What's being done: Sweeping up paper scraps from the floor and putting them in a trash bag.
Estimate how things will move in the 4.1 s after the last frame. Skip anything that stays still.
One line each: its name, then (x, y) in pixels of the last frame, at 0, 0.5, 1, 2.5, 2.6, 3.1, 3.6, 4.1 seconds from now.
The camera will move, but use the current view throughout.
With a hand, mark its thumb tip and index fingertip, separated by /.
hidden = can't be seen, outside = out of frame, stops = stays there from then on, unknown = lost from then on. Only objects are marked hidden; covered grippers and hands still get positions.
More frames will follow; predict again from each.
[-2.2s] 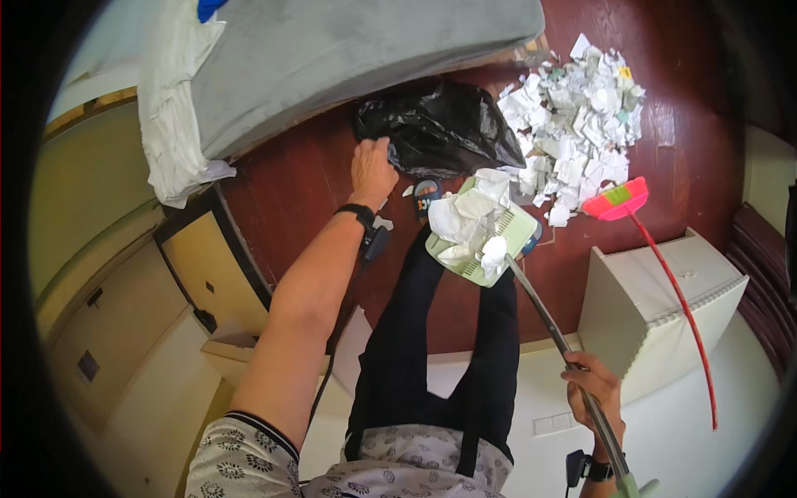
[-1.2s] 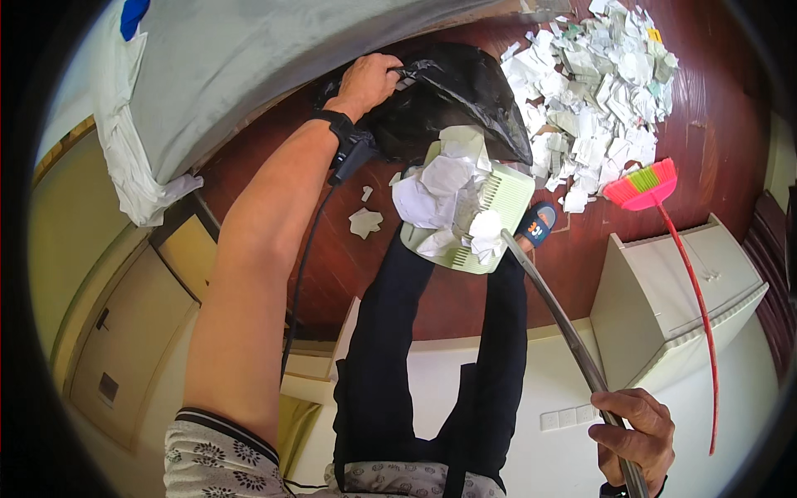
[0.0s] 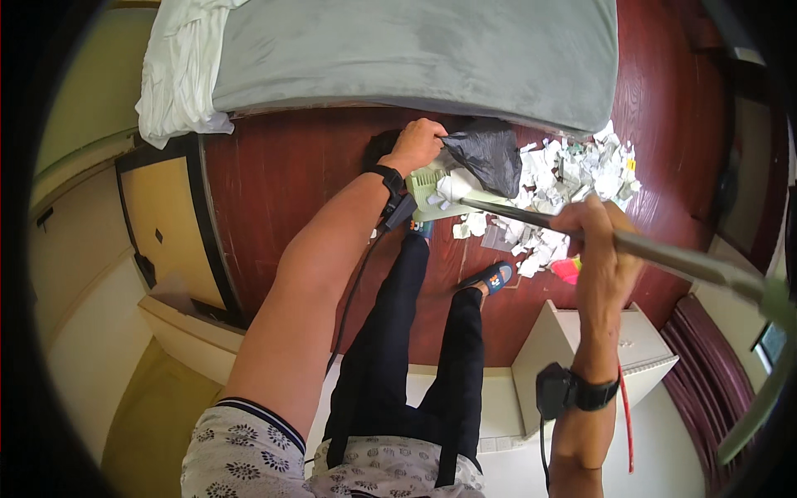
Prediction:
green long-handled dustpan: (438, 194) (411, 219) (392, 244) (609, 373) (609, 373) (590, 389) (501, 392) (414, 405)
red broom: (568, 270) (568, 270) (568, 270) (568, 270) (568, 270) (632, 372) (622, 400) (478, 401)
black trash bag: (476, 152) (464, 156) (448, 144) (436, 161) stops
left hand: (439, 143)/(441, 136) (410, 156)/(418, 152) (402, 155)/(409, 149) (573, 464)/(576, 432) (574, 460)/(577, 431) (532, 446)/(530, 429) (442, 434)/(435, 423) (372, 436)/(367, 430)
right hand: (586, 202)/(559, 221) (518, 140)/(510, 172) (534, 145)/(524, 182) (542, 398)/(547, 389) (545, 399)/(551, 387) (610, 413)/(616, 408) (626, 418)/(629, 415) (558, 434)/(560, 426)

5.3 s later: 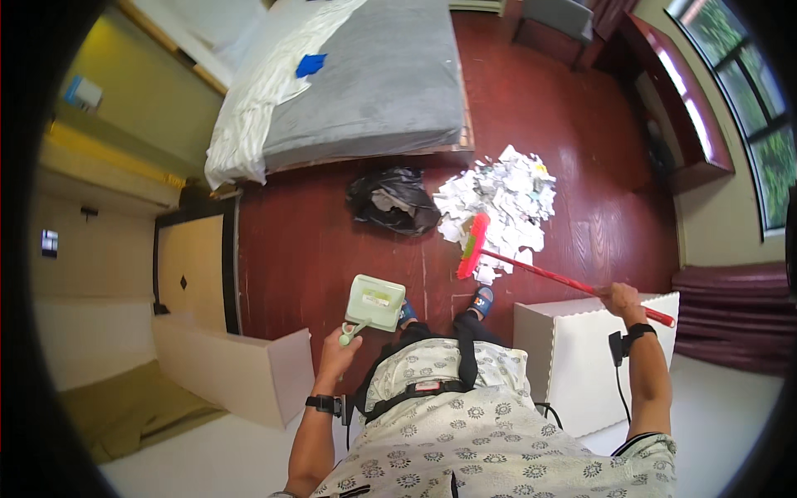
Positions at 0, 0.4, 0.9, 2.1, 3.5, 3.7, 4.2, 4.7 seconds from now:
green long-handled dustpan: (375, 304) (469, 266) (500, 273) (493, 243) (476, 232) (473, 232) (471, 235) (482, 240)
red broom: (529, 268) (584, 266) (623, 277) (556, 262) (545, 192) (520, 180) (531, 228) (569, 232)
large pile of paper scraps: (501, 205) (501, 205) (501, 205) (531, 185) (516, 189) (515, 189) (510, 190) (527, 189)
left hand: (359, 338)/(353, 330) (432, 296)/(432, 281) (472, 283)/(473, 272) (486, 260)/(484, 249) (486, 254)/(480, 243) (483, 255)/(478, 243) (482, 261)/(479, 250) (482, 262)/(478, 250)
right hand: (601, 299)/(597, 291) (633, 343)/(630, 333) (578, 340)/(577, 332) (532, 353)/(539, 334) (552, 299)/(554, 274) (526, 263)/(524, 241) (567, 330)/(559, 300) (566, 345)/(569, 320)

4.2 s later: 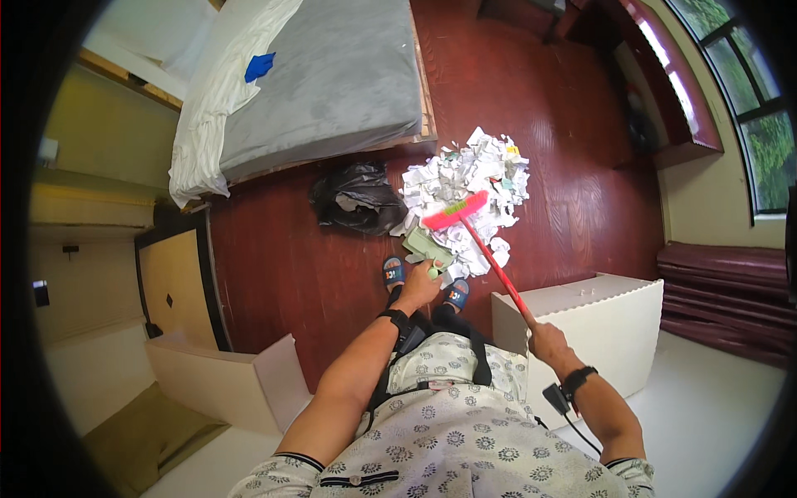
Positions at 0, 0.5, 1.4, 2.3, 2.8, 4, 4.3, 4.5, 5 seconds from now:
green long-handled dustpan: (427, 249) (441, 252) (440, 255) (444, 253) (437, 256) stops
red broom: (486, 251) (510, 260) (496, 284) (483, 292) (466, 272) (487, 281) (483, 265) (487, 266) (484, 289)
large pile of paper scraps: (467, 193) (480, 194) (479, 197) (485, 199) (485, 201) (477, 196) (470, 195) (473, 195) (475, 201)
right hand: (536, 338)/(527, 308) (533, 357)/(536, 331) (521, 365)/(520, 343) (486, 347)/(483, 341) (478, 343)/(473, 325) (505, 347)/(500, 337) (510, 335)/(504, 318) (498, 311)/(492, 303) (507, 334)/(499, 323)

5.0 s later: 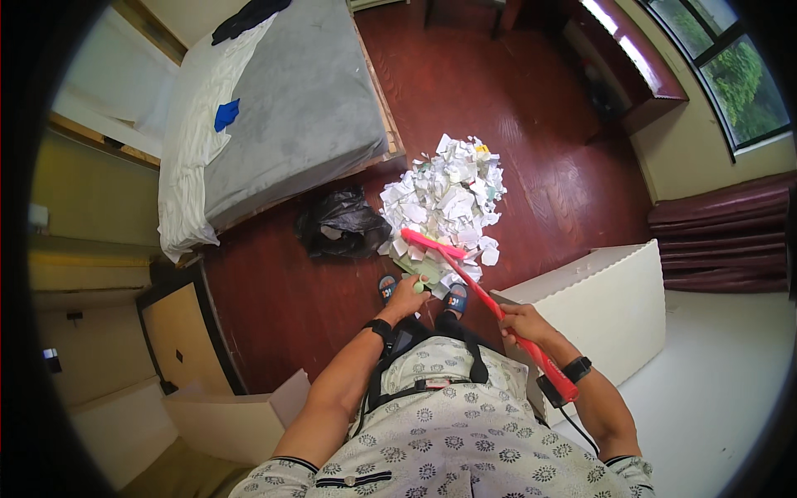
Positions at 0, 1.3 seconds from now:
green long-handled dustpan: (418, 266) (469, 266)
red broom: (471, 284) (561, 278)
large pile of paper scraps: (445, 202) (488, 207)
right hand: (502, 322)/(493, 313) (613, 340)/(607, 323)

